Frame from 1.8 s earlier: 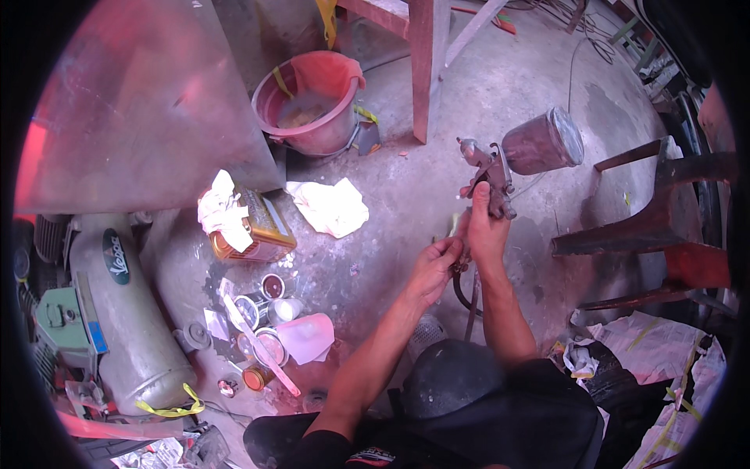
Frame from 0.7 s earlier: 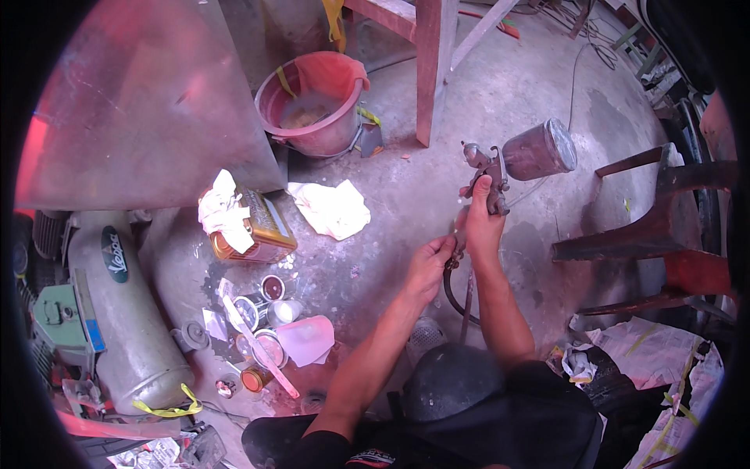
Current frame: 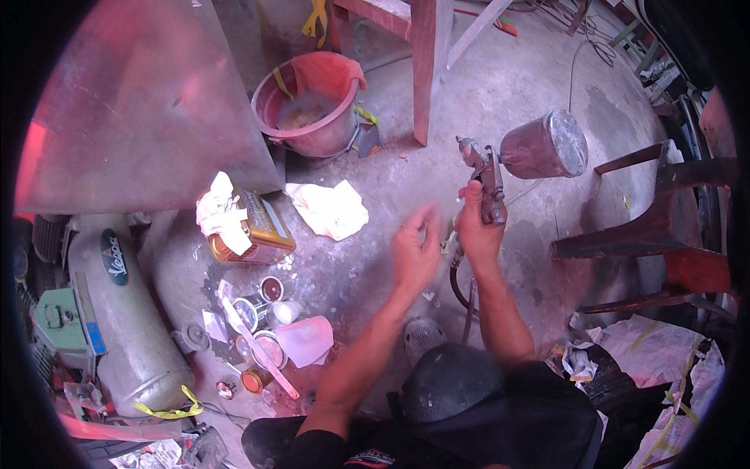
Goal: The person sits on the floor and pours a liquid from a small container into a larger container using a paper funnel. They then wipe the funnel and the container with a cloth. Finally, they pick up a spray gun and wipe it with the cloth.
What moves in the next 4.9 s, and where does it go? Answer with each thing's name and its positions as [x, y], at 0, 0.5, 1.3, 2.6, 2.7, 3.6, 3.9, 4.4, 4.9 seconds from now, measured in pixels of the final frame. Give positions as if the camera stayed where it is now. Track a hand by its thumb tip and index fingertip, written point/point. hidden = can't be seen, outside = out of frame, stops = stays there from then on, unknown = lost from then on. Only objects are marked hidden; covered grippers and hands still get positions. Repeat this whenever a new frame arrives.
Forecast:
metal spray gun with paint cup: [498, 174] [462, 191] [417, 194] [419, 195] [422, 196] [466, 199] [504, 195] [499, 198] [521, 189]
left hand: [441, 217]/[439, 205] [451, 237]/[463, 220] [412, 262]/[422, 262] [408, 262]/[414, 260] [409, 262]/[415, 260] [426, 263]/[435, 261] [450, 247]/[460, 250] [451, 249]/[460, 255] [458, 244]/[469, 248]
right hand: [473, 182]/[464, 193] [438, 230]/[437, 215] [396, 216]/[400, 224] [424, 202]/[398, 223] [430, 203]/[400, 221] [446, 205]/[435, 215] [490, 194]/[474, 200] [489, 195]/[472, 203] [509, 191]/[488, 195]

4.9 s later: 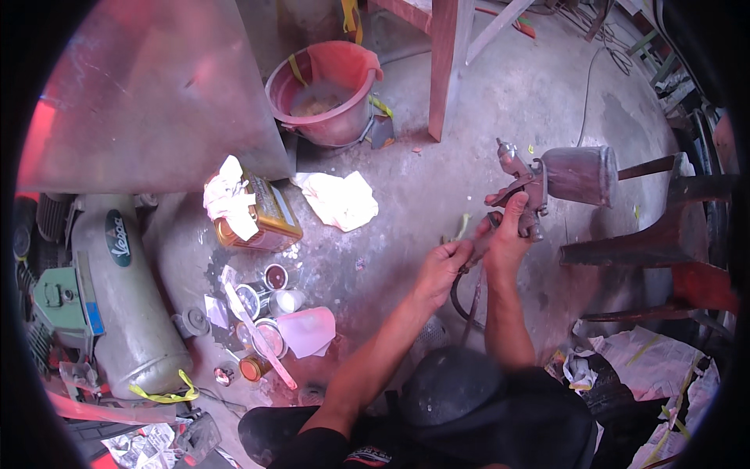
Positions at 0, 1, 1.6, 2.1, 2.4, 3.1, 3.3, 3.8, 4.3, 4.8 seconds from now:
metal spray gun with paint cup: [534, 190] [538, 188] [531, 187] [516, 184] [511, 188] [573, 147] [557, 148] [548, 154] [548, 146] [518, 172]
left hand: [467, 242]/[478, 246] [469, 243]/[479, 246] [467, 245]/[478, 249] [457, 241]/[467, 242] [441, 301]/[438, 297] [434, 352]/[438, 342] [435, 351]/[440, 342] [435, 352]/[442, 342] [435, 351]/[441, 342] [397, 224]/[410, 220]
right hand: [522, 191]/[501, 194] [525, 193]/[505, 192] [518, 195]/[501, 195] [503, 187]/[487, 194] [498, 189]/[484, 199] [565, 154]/[534, 148] [549, 149]/[523, 150] [537, 154]/[513, 162] [546, 156]/[515, 159] [497, 185]/[482, 191]

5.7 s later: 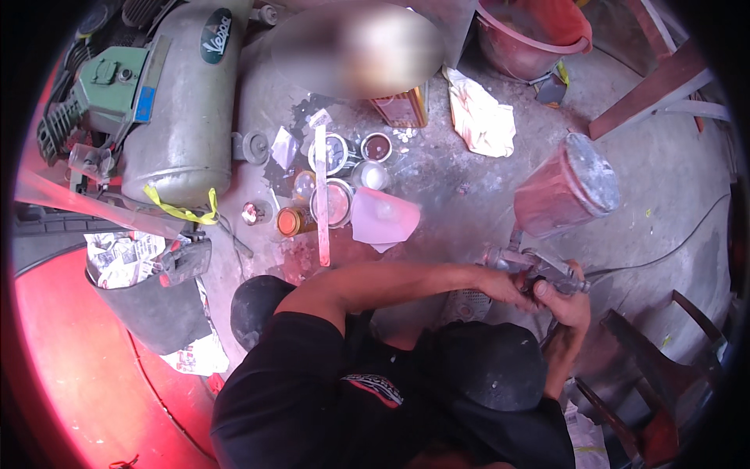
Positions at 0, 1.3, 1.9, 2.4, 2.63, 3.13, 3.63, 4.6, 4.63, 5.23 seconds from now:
metal spray gun with paint cup: [544, 249] [601, 216] [664, 235] [700, 220] [704, 211] [695, 206] [705, 220] hidden hidden hidden
left hand: [532, 310]/[538, 301] [542, 275]/[541, 281] [574, 249]/[577, 254] [610, 228]/[611, 234] [618, 217]/[619, 224] [608, 220]/[610, 230] [563, 240]/[559, 236] [462, 313]/[465, 309] stops
right hand: [541, 286]/[531, 275] [616, 242]/[569, 217] [643, 227]/[627, 216] [680, 212]/[660, 199] [682, 196]/[662, 191] [674, 193]/[653, 187] [678, 201]/[651, 200] [720, 198]/[698, 180] [719, 197]/[696, 180] [714, 191]/[691, 181]

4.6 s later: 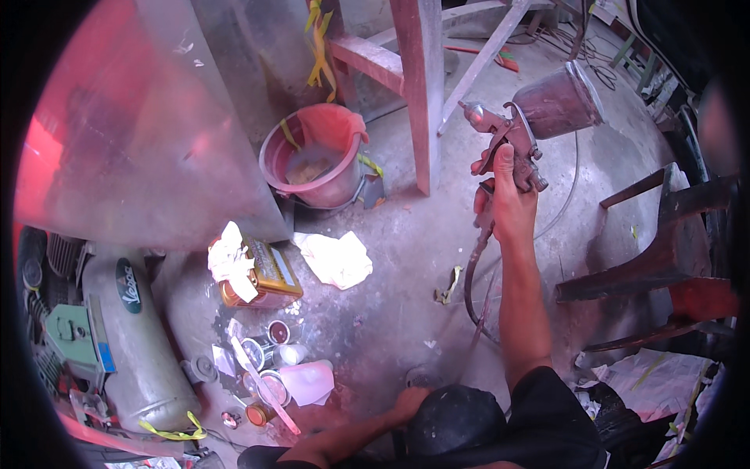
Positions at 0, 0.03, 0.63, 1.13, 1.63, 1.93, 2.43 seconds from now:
metal spray gun with paint cup: [519, 136] [519, 136] [518, 139] [519, 135] [368, 272] [351, 285] [340, 277]
left hand: [433, 401]/[434, 396] [433, 401]/[434, 396] [431, 400]/[434, 393] [433, 400]/[435, 395] [439, 394]/[436, 394] [441, 383]/[442, 383] [434, 367]/[436, 361]
right hand: [508, 146]/[486, 156] [507, 146]/[486, 157] [501, 147]/[484, 164] [503, 148]/[483, 163] [379, 294]/[385, 282] [360, 300]/[370, 298] [425, 242]/[437, 249]

